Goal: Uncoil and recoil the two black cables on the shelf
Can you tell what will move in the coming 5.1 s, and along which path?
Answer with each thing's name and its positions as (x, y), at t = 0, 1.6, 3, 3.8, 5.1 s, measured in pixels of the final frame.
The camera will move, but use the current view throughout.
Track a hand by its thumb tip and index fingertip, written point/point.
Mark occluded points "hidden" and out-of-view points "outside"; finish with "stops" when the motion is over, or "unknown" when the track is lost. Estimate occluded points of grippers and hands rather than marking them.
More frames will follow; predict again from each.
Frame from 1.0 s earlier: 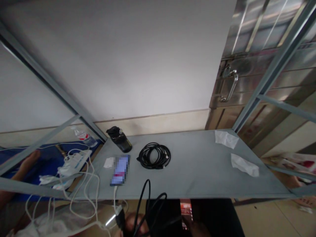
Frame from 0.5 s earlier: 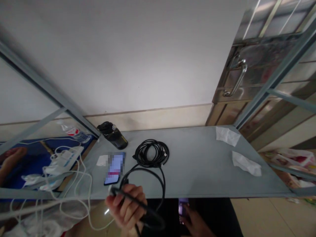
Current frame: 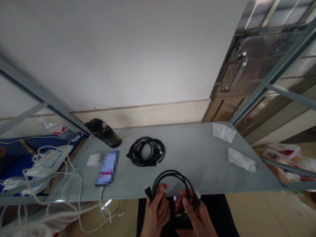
black cable: (172, 191) (141, 153) (145, 152) (181, 170) (184, 170)
left hand: (162, 186)/(165, 188) (138, 154)/(141, 157) (136, 156)/(133, 152) (170, 173)/(164, 165) (175, 189)/(168, 168)
right hand: (181, 201)/(177, 200) (185, 211)/(182, 209) outside/(179, 221) unknown

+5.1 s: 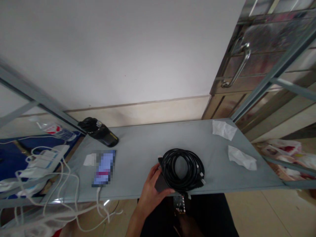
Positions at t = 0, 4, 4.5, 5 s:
left hand: (173, 189)/(166, 167) (156, 177)/(158, 177) stops

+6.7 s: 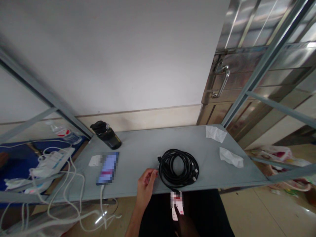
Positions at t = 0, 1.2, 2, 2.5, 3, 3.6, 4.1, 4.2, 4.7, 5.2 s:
black cable: (178, 169) (178, 169) (178, 167) (184, 156) (183, 155) (189, 148) (195, 140) (198, 139) (198, 143) (170, 194)
left hand: (156, 171)/(157, 174) (156, 171)/(158, 174) (171, 173)/(169, 179) (170, 165)/(170, 167) (158, 171)/(159, 171) (160, 175)/(162, 173) (160, 176)/(162, 175) (160, 176)/(162, 176) (158, 179)/(159, 175) (164, 194)/(166, 180)
right hand: (176, 233)/(172, 216) (176, 234)/(168, 209) (177, 235)/(172, 211) (182, 210)/(179, 206) (177, 172)/(181, 158) (184, 159)/(187, 155) (198, 134)/(194, 141) (199, 132)/(195, 138) (199, 147)/(189, 146) (168, 209)/(164, 199)

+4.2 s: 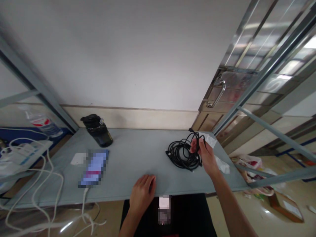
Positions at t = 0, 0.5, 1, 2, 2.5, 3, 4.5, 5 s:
black cable: (197, 145) (203, 149) (166, 198) (145, 192) (178, 196) (170, 185) (142, 162) (142, 162)
left hand: (154, 179)/(156, 179) (153, 183)/(154, 178) (163, 199)/(163, 183) (126, 187)/(121, 180) (109, 185)/(101, 175) (119, 179)/(116, 174) (129, 172)/(126, 166) (131, 173)/(131, 167)
right hand: (200, 138)/(193, 143) (207, 153)/(194, 150) (165, 214)/(158, 203) (235, 190)/(230, 198) unknown

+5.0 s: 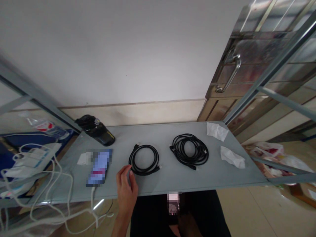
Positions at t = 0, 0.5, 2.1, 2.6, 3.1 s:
left hand: (133, 173)/(132, 166) (133, 173)/(132, 167) (134, 174)/(134, 168) (140, 175)/(142, 171) (179, 150)/(176, 146)
right hand: (177, 225)/(173, 216) (176, 216)/(173, 200) (174, 218)/(169, 205) (173, 220)/(168, 210) (178, 211)/(175, 208)

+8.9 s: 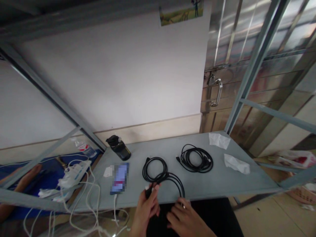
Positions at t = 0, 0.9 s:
black cable: (167, 186) (152, 169)
left hand: (158, 185)/(159, 187) (155, 182)/(156, 176)

